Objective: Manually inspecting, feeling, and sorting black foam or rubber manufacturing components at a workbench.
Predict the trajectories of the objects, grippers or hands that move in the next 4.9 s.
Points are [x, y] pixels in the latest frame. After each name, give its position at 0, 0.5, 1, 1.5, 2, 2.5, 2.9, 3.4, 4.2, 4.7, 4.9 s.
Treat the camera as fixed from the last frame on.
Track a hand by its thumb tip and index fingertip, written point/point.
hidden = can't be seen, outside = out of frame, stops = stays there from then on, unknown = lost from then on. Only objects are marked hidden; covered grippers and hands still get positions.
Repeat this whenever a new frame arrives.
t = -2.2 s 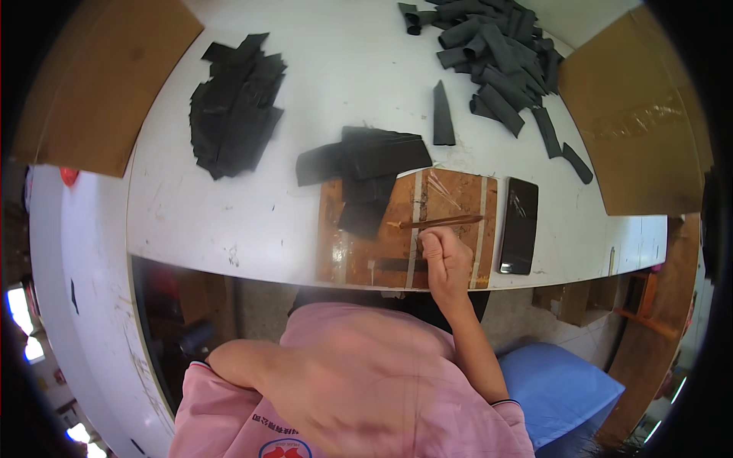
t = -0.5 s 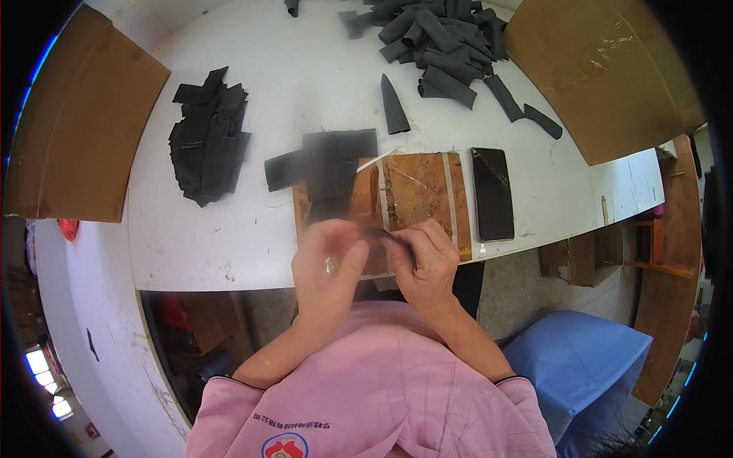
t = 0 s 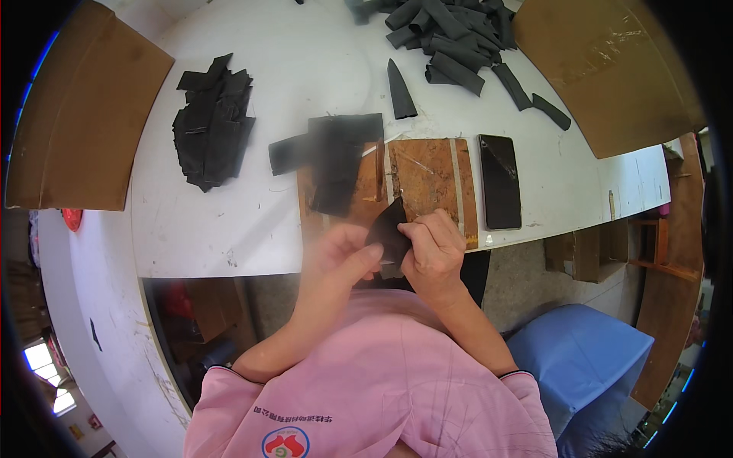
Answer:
black fabric sleeve: [388, 232] [380, 213] [370, 206] [388, 235] [396, 233] [373, 160] [403, 163] [370, 173] [376, 165] [403, 172] [400, 175]
left hand: [374, 244]/[375, 242] [375, 243]/[373, 236] [381, 245]/[377, 224] [374, 260]/[381, 226] [373, 234]/[376, 211] [315, 163]/[379, 101] [357, 153]/[367, 112] [345, 159]/[362, 138] [356, 161]/[357, 151] [405, 177]/[407, 154] [371, 153]/[383, 141]
right hand: [410, 240]/[407, 230] [378, 260]/[390, 237] [394, 236]/[396, 231] [398, 224]/[399, 235] [408, 225]/[414, 228] [396, 130]/[395, 154] [390, 125]/[390, 150] [374, 154]/[379, 173] [374, 195]/[393, 184] [385, 195]/[388, 183] [381, 187]/[391, 174]

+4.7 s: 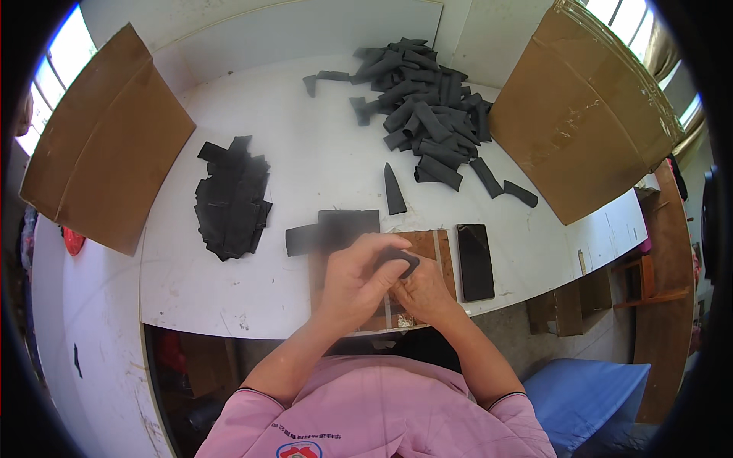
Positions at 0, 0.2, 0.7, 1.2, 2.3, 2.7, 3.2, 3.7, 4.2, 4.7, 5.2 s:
black fabric sleeve: [397, 260] [396, 263] [381, 261] hidden hidden hidden hidden hidden hidden hidden hidden
black fabric sleeve: [305, 239] [305, 239] [305, 239] [303, 238] [383, 346] [383, 326] [377, 321] [375, 316] [390, 298] [386, 291] [356, 286]
left hand: [400, 264]/[401, 248] [380, 249]/[387, 240] [351, 241]/[359, 242] [286, 231]/[277, 221] [358, 329]/[362, 322] [349, 321]/[353, 317] [355, 327]/[351, 325] [354, 323]/[347, 322] [353, 316]/[348, 314] [350, 304]/[349, 301] [340, 302]/[331, 292]
right hand: [382, 277]/[385, 268] [381, 271]/[388, 261] [376, 277]/[386, 278] [431, 223]/[414, 238] [385, 335]/[387, 332] [417, 365]/[409, 348] [553, 414]/outside [566, 428]/outside [365, 340]/[385, 325] [367, 318]/[375, 318] [371, 311]/[378, 304]

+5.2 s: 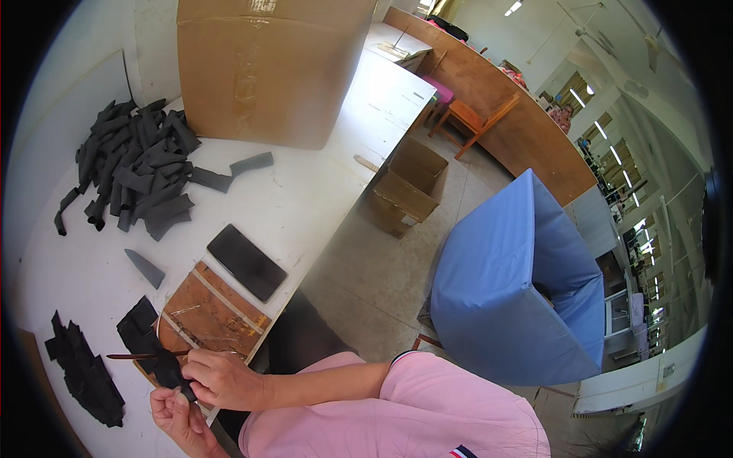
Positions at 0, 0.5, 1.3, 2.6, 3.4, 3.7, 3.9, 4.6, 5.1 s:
black fabric sleeve: [173, 373] [181, 380] [188, 388] [173, 390] [130, 336] [150, 344] [158, 349] [154, 343] [151, 340]
left hand: [178, 394]/[168, 391] [179, 388]/[169, 384] [194, 399]/[175, 375] [160, 383]/[154, 378] [117, 338]/[112, 323] [129, 358]/[123, 334] [142, 356]/[138, 343] [144, 355]/[138, 342] [143, 354]/[140, 350]
right hand: [199, 383]/[196, 375] [192, 388]/[198, 391] [189, 385]/[201, 381] [162, 377]/[166, 369] [125, 324]/[142, 338] [130, 326]/[147, 339] [145, 333]/[158, 342] [146, 324]/[152, 326] [166, 357]/[177, 342]

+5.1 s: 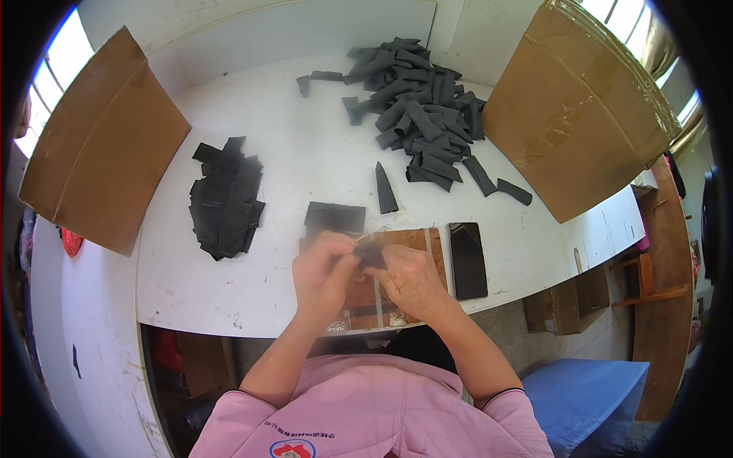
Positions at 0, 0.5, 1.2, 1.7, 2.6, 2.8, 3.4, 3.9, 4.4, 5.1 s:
black fabric sleeve: [369, 253] [363, 254] [376, 258] [373, 260] [360, 246] [352, 251] [355, 257] [363, 257] [354, 267] [345, 252]
left hand: [354, 257]/[358, 253] [374, 257]/[373, 250] [375, 253]/[378, 241] [371, 250]/[377, 240] [324, 223]/[333, 225] [309, 229]/[320, 230] [338, 252]/[347, 248] [330, 239]/[329, 221] [280, 250]/[324, 220] [318, 239]/[326, 234]
right hand: [364, 274]/[383, 272] [363, 274]/[375, 267] [362, 276]/[373, 270] [361, 274]/[376, 273] [369, 271]/[386, 272] [364, 271]/[384, 274] [356, 274]/[376, 274] [380, 284]/[381, 256] [380, 280]/[376, 256] [368, 275]/[374, 276]

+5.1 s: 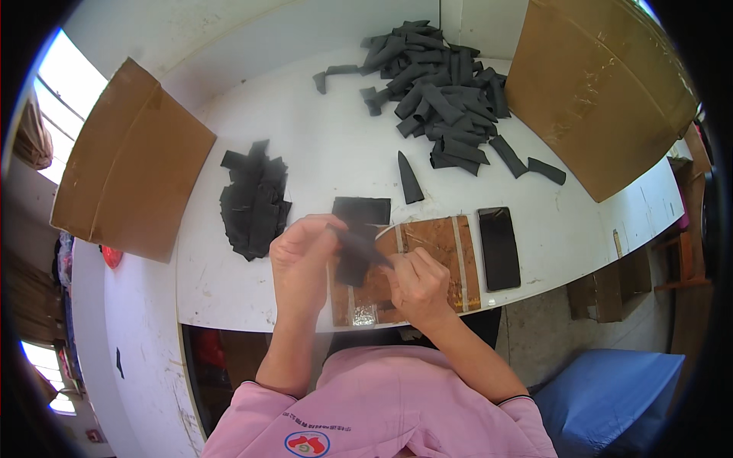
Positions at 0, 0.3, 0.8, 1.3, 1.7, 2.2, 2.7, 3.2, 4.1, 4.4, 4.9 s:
black fabric sleeve: [362, 247] [364, 250] [440, 91] hidden hidden hidden hidden hidden hidden hidden hidden
black fabric sleeve: [353, 215] [353, 215] [359, 227] [371, 285] [390, 305] [394, 297] [402, 289] [380, 288] [398, 301] [388, 296] [381, 328]
left hand: [331, 236]/[337, 231] [341, 234]/[345, 235] [343, 233]/[335, 232] [351, 282]/[351, 283] [355, 329]/[363, 317] [376, 321]/[375, 318] [384, 316]/[381, 316] [374, 304]/[371, 289] [381, 311]/[380, 295] [374, 306]/[369, 296] [359, 324]/[364, 275]
right hand: [390, 268]/[396, 269] [405, 281]/[407, 272] [442, 148]/[430, 160] [376, 291]/[369, 298] [406, 296]/[398, 301] [401, 315]/[405, 310] [380, 332]/[396, 312] [389, 300]/[392, 289] [400, 305]/[410, 306] [390, 293]/[397, 294] [386, 308]/[389, 305]

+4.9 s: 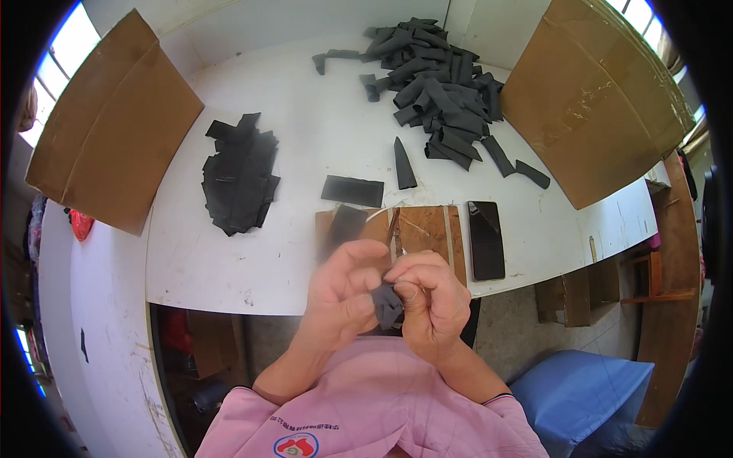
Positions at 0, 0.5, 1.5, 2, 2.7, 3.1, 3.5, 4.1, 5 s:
black fabric sleeve: [387, 305] [385, 246] [403, 231] [394, 233] [393, 230] [409, 229] [402, 230] [377, 228] [436, 128]
black fabric sleeve: [353, 191] [353, 191] [353, 191] [353, 191] [353, 191] [353, 191] [353, 191] [353, 191] [357, 219]
left hand: [370, 297]/[374, 247] [378, 239]/[376, 223] [379, 227]/[380, 196] [376, 229]/[381, 207] [416, 247]/[408, 237] [414, 238]/[408, 232] [392, 221]/[395, 205] [345, 209]/[350, 207] [321, 241]/[329, 234]
right hand: [397, 282]/[402, 278] [408, 232]/[414, 234] [400, 199]/[401, 219] [396, 223]/[391, 231] [394, 249]/[402, 245] [389, 253]/[390, 251] [385, 248]/[396, 245] [381, 252]/[400, 255] [390, 263]/[369, 283]

